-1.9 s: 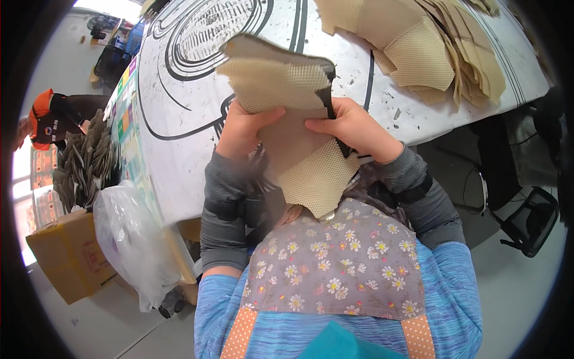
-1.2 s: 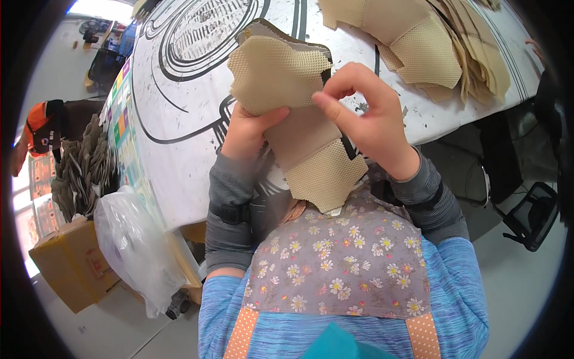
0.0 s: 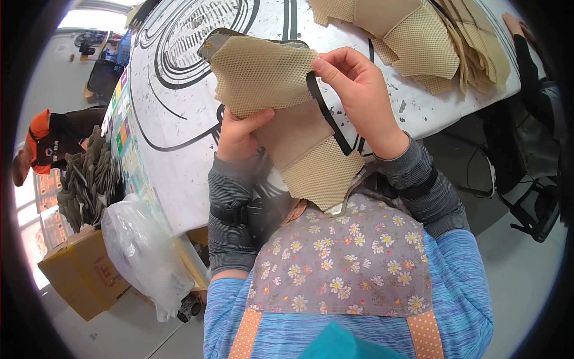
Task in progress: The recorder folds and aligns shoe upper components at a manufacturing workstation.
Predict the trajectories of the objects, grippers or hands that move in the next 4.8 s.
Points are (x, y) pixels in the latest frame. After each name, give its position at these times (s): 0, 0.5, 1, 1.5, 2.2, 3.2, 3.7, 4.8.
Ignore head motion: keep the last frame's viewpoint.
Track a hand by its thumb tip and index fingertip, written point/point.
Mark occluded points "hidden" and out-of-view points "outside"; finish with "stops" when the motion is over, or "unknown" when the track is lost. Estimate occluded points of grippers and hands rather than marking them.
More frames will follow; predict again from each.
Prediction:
beige mesh-lined shoe upper: (292, 128) (292, 130) (292, 128) (290, 128) (285, 129) (274, 141) stops
left hand: (268, 114)/(265, 87) (267, 114)/(264, 89) (232, 89)/(232, 77) (233, 101)/(231, 103) (220, 88)/(227, 89) (217, 93)/(201, 89) (217, 91)/(208, 91) (215, 92)/(207, 93)
right hand: (317, 64)/(316, 67) (315, 63)/(317, 67) (307, 68)/(296, 66) (311, 61)/(305, 64) (299, 61)/(294, 56) (259, 95)/(268, 80) (274, 87)/(282, 77) (286, 65)/(289, 63)

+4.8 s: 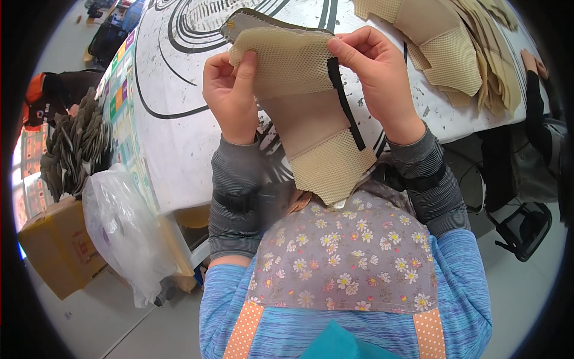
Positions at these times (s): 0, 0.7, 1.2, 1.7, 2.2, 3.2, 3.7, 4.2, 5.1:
beige mesh-lined shoe upper: (304, 118) (303, 122) (300, 128) (298, 137) (300, 139) (309, 123) (308, 122) (312, 113) (313, 106)
left hand: (248, 56)/(237, 56) (245, 58)/(237, 59) (240, 58)/(229, 61) (235, 61)/(213, 66) (223, 56)/(214, 46) (275, 57)/(272, 46) (254, 53)/(278, 50) (291, 63)/(292, 51) (284, 70)/(289, 64)
right hand: (334, 45)/(335, 44) (310, 49)/(303, 48) (306, 60)/(296, 46) (299, 74)/(290, 60) (293, 63)/(288, 57) (312, 64)/(313, 48) (313, 62)/(312, 44) (313, 62)/(315, 48) (332, 60)/(337, 31)

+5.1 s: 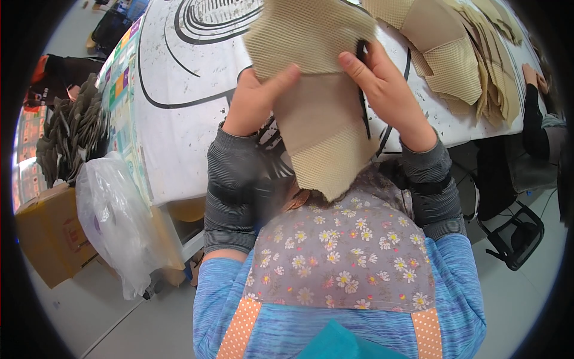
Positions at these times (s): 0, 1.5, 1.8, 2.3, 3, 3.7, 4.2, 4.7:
beige mesh-lined shoe upper: (317, 105) (355, 139) (349, 139) (347, 138) (343, 135) (344, 138) (345, 142) (350, 146)
left hand: (291, 68)/(296, 63) (350, 117)/(347, 83) (346, 110)/(334, 78) (343, 102)/(323, 70) (330, 98)/(316, 61) (318, 94)/(311, 66) (315, 92)/(314, 68) (310, 95)/(315, 76)
right hand: (340, 61)/(347, 34) (385, 71)/(391, 59) (396, 135)/(404, 130) (363, 101)/(371, 87) (369, 78)/(380, 71) (374, 82)/(386, 72) (358, 88)/(370, 80) (362, 78)/(377, 71)

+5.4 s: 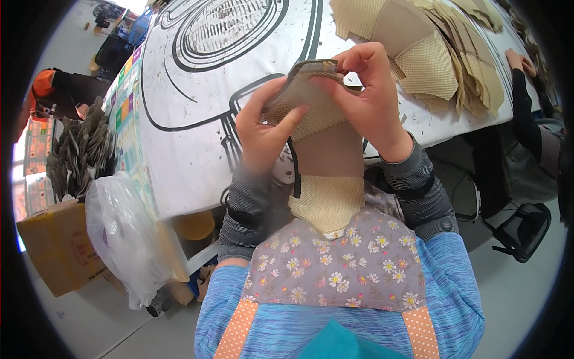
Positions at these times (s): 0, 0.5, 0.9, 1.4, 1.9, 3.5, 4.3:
beige mesh-lined shoe upper: (327, 151) (333, 146) (333, 146) (332, 149) (335, 150) (320, 135) (323, 132)
left hand: (296, 102)/(285, 82) (297, 94)/(276, 73) (301, 98)/(292, 91) (299, 95)/(287, 77) (299, 96)/(299, 83) (306, 98)/(298, 81) (292, 92)/(292, 84)
right hand: (318, 82)/(330, 67) (337, 73)/(337, 63) (350, 84)/(346, 69) (351, 90)/(347, 78) (348, 87)/(345, 72) (329, 86)/(328, 81) (344, 88)/(336, 94)

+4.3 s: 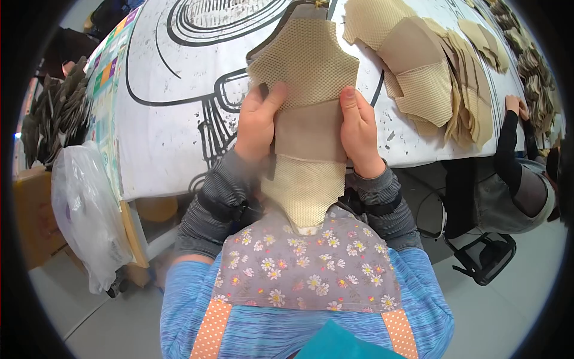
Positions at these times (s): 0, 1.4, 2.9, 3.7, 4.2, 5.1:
beige mesh-lined shoe upper: (309, 131) (318, 121) (301, 134) (290, 139) (293, 140) (313, 118)
left hand: (287, 85)/(287, 75) (304, 95)/(298, 77) (279, 77)/(276, 60) (279, 81)/(273, 68) (277, 79)/(271, 67) (296, 89)/(294, 75)
right hand: (341, 91)/(330, 95) (347, 82)/(334, 83) (322, 70)/(323, 61) (297, 55)/(297, 48) (285, 67)/(293, 49) (347, 67)/(331, 67)

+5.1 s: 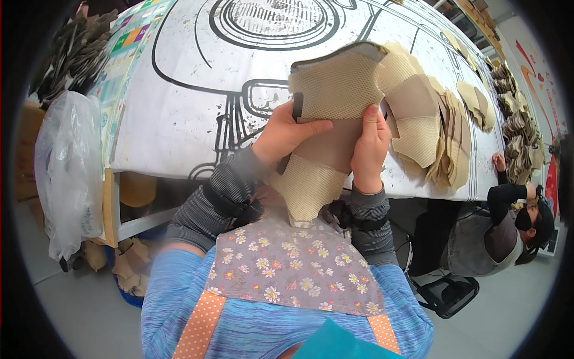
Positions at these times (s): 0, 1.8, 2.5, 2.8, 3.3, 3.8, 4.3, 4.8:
beige mesh-lined shoe upper: (326, 142) (116, 273) hidden hidden hidden hidden hidden hidden
white shoe upper with black padding: hidden outside outside outside outside outside outside (389, 125)
left hand: (322, 113)/(319, 102) (129, 274)/(120, 278) (153, 121)/(150, 119) outside (195, 1)/(198, 1) outside outside (310, 7)/(318, 15)
right hand: (366, 107)/(352, 104) (350, 135)/(342, 133) (329, 152)/(325, 147) (328, 154)/(324, 149) (326, 155)/(324, 152) (327, 153)/(325, 151) (326, 150)/(324, 150) (408, 118)/(374, 87)

